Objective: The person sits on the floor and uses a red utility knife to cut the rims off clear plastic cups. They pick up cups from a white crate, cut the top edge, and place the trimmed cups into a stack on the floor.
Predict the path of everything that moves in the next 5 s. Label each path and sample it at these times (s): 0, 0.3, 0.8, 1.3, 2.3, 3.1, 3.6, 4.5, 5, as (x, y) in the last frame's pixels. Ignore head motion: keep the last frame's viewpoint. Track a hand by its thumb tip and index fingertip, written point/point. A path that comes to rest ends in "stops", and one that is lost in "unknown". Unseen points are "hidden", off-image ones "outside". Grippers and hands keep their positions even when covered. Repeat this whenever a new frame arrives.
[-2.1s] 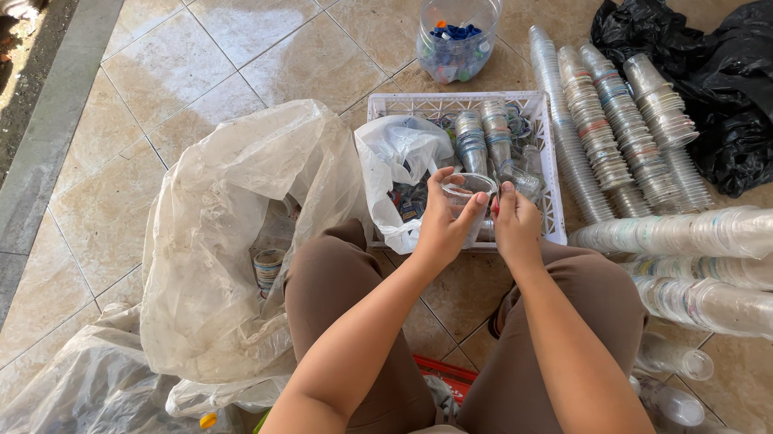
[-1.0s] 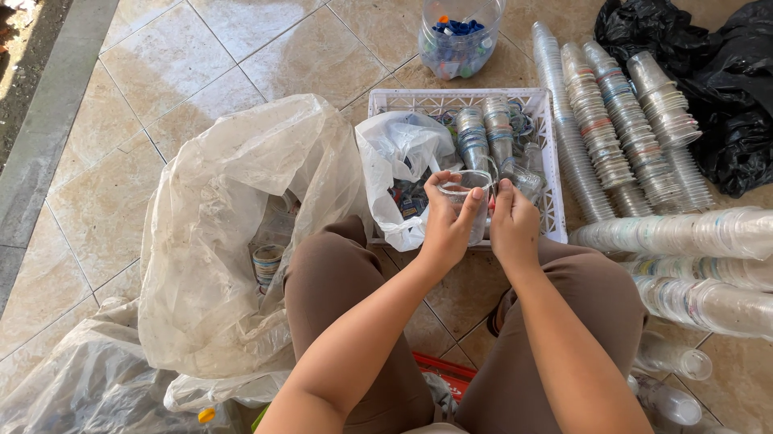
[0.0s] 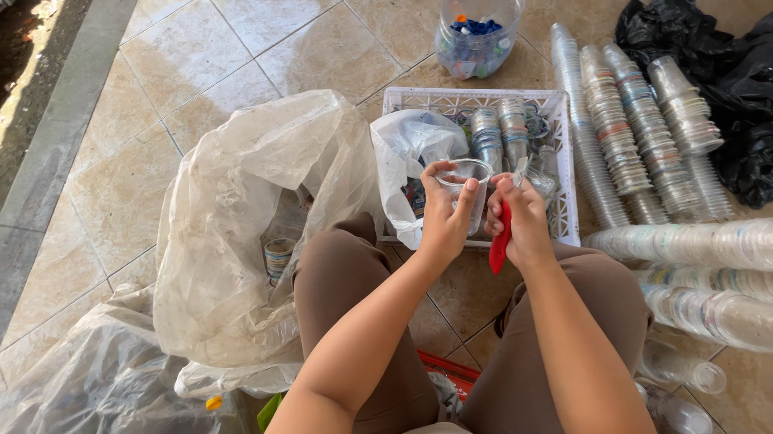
red utility knife: (502, 227) (484, 214) (460, 195) (483, 222) (545, 228) (526, 195) (519, 203) (519, 207) (515, 209)
clear plastic cup: (463, 190) (434, 193) (371, 180) (435, 183) (507, 189) (495, 211) (490, 204) (488, 200) (485, 193)
left hand: (473, 179)/(447, 163) (448, 184)/(418, 165) (371, 163)/(353, 157) (461, 202)/(418, 154) (520, 224)/(482, 140) (518, 246)/(491, 186) (516, 233)/(487, 179) (516, 230)/(500, 172) (513, 218)/(495, 163)
right hand: (506, 175)/(494, 180) (465, 180)/(466, 183) (452, 203)/(449, 202) (474, 192)/(465, 172) (537, 197)/(540, 201) (545, 179)/(520, 219) (532, 178)/(512, 216) stops

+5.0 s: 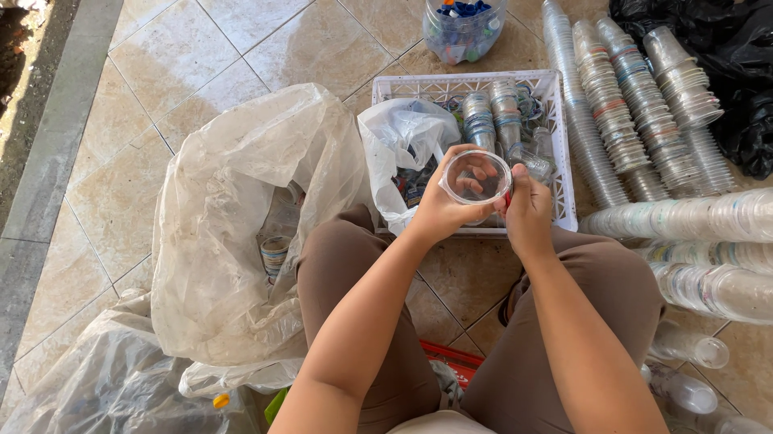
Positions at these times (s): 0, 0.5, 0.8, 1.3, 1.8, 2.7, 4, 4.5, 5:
clear plastic cup: (476, 182) (477, 181) (477, 182) (478, 180) (479, 184) (476, 188) (470, 178) (468, 178) (455, 172)
left hand: (504, 206)/(485, 150) (508, 203)/(483, 151) (509, 207)/(485, 153) (509, 203)/(480, 151) (509, 197)/(482, 154) (503, 196)/(482, 157) (501, 207)/(472, 153) (495, 198)/(465, 148) (481, 187)/(445, 146)
right hand: (522, 166)/(503, 207) (528, 164)/(507, 201) (530, 163)/(509, 200) (528, 165)/(508, 202) (526, 163)/(506, 200) (524, 166)/(504, 203) (505, 177)/(506, 178) (499, 171)/(499, 176) (491, 158)/(486, 163)

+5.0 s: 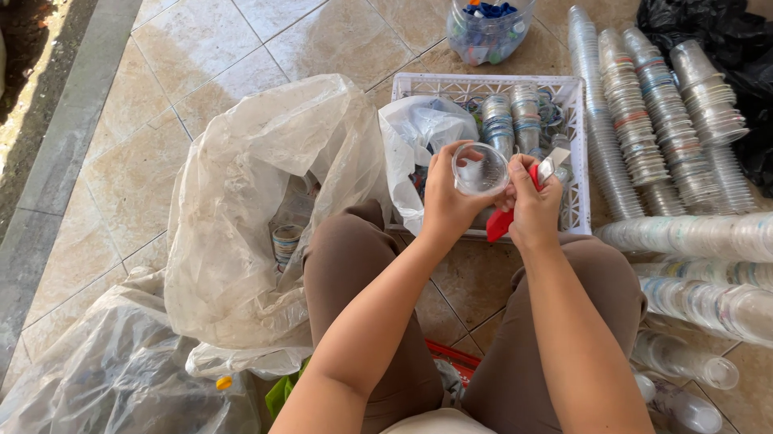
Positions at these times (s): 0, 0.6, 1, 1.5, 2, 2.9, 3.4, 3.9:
red utility knife: (519, 197) (492, 201) (487, 207) (492, 204) (502, 207) (536, 212) (539, 210) (531, 216)
clear plastic cup: (479, 171) (380, 152) (397, 157) (412, 157) (451, 167) (502, 207) (483, 167) (485, 167)
left hand: (505, 188)/(471, 144) (413, 138)/(369, 133) (433, 159)/(385, 131) (444, 159)/(403, 125) (486, 189)/(436, 134) (523, 223)/(512, 164) (502, 186)/(458, 124) (502, 186)/(467, 128)
right hand: (516, 161)/(510, 165) (480, 166)/(477, 173) (467, 176)/(465, 175) (466, 180)/(469, 182) (510, 160)/(491, 159) (511, 183)/(511, 177) (526, 180)/(516, 170) (515, 183)/(512, 189)

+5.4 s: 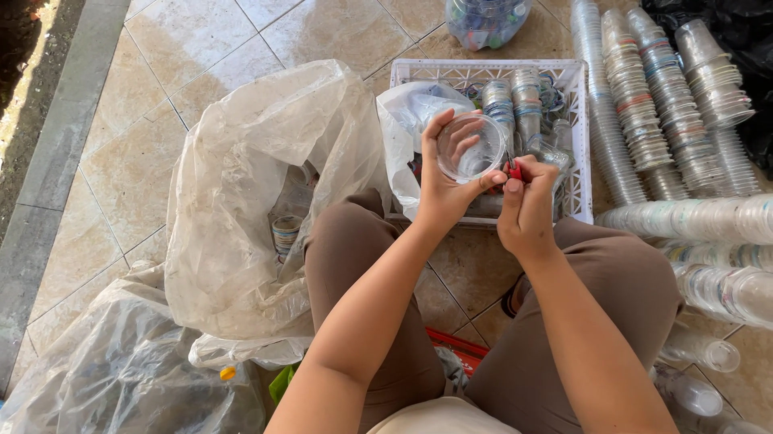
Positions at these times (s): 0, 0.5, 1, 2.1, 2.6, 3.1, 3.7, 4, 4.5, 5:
red utility knife: (513, 172) (518, 173) (519, 172) (531, 177) (533, 176) (530, 178) (528, 185) stops
clear plastic cup: (472, 148) (473, 151) (476, 145) (489, 157) (491, 165) (486, 159) (484, 157) (484, 160) (481, 164) (480, 165)
left hand: (509, 177)/(451, 111) (508, 175)/(455, 117) (507, 170)/(460, 110) (508, 190)/(484, 123) (506, 199)/(491, 129) (504, 197)/(482, 113) (497, 192)/(474, 118) (496, 195)/(477, 120) (486, 196)/(480, 124) (489, 202)/(481, 127)
right hand: (515, 178)/(518, 159) (519, 183)/(523, 162) (517, 180)/(525, 160) (528, 184)/(534, 162) (531, 184)/(537, 162) (536, 187)/(538, 163) (527, 191)/(531, 167) (521, 193)/(533, 166) (520, 201)/(527, 172) (518, 201)/(528, 172)

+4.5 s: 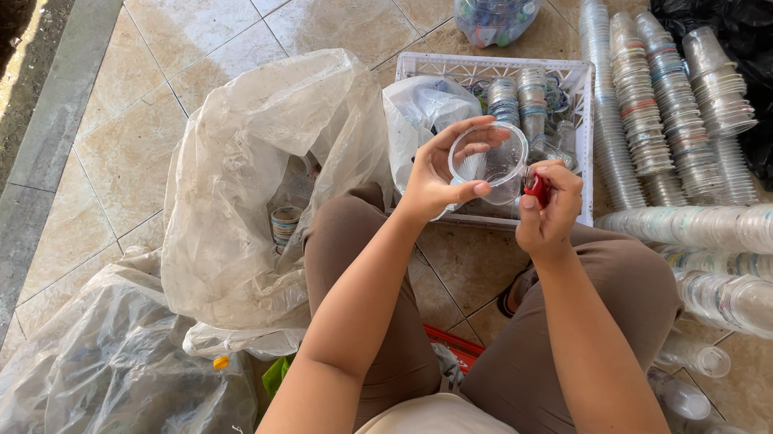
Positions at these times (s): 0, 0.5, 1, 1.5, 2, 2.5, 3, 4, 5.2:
red utility knife: (536, 188) (535, 188) (539, 187) (537, 189) (535, 191) (528, 191) (524, 191) (528, 188) (562, 180)
clear plastic cup: (490, 160) (489, 162) (491, 171) (488, 166) (486, 161) (482, 157) (479, 155) (484, 159) (506, 167)
left hand: (494, 193)/(491, 120) (498, 200)/(493, 122) (495, 209)/(500, 136) (485, 198)/(485, 124) (502, 202)/(485, 114) (493, 187)/(486, 112) (487, 186)/(482, 111) (493, 189)/(493, 117) (517, 208)/(491, 107)
right hand: (528, 200)/(536, 171) (526, 200)/(537, 171) (532, 196)/(541, 170) (530, 202)/(534, 174) (522, 199)/(530, 172) (514, 198)/(524, 172) (510, 197)/(523, 169) (515, 192)/(529, 166) (541, 164)/(542, 157)

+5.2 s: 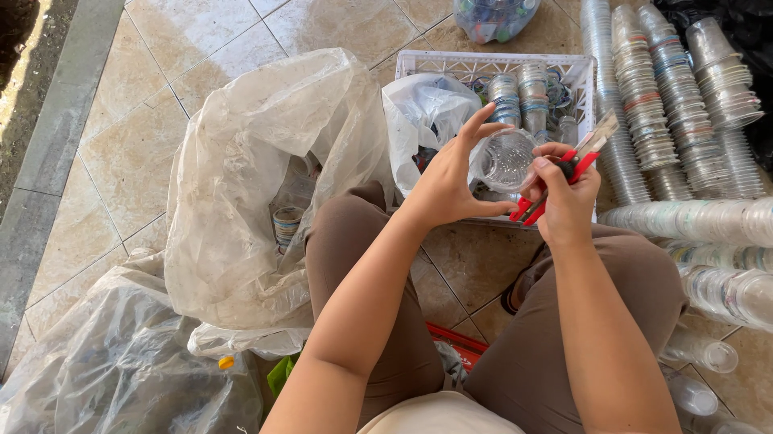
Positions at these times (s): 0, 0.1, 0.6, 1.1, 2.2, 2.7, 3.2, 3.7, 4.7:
red utility knife: (562, 175) (563, 173) (556, 176) (554, 182) (528, 189) (704, 240) outside outside hidden
clear plastic cup: (505, 163) (510, 160) (491, 156) (496, 166) (452, 133) (620, 179) outside outside outside
left hand: (516, 204)/(488, 102) (509, 197)/(492, 105) (514, 184)/(488, 112) (498, 173)/(475, 106) (457, 131)/(408, 118) (531, 232)/(511, 106) (491, 167)/(507, 124) (491, 176)/(507, 136) (467, 155)/(477, 132)
right hand: (540, 159)/(541, 152) (544, 157)/(545, 150) (577, 153)/(541, 138) (518, 181)/(532, 176) (504, 167)/(516, 144) (677, 206)/(698, 221) outside outside outside

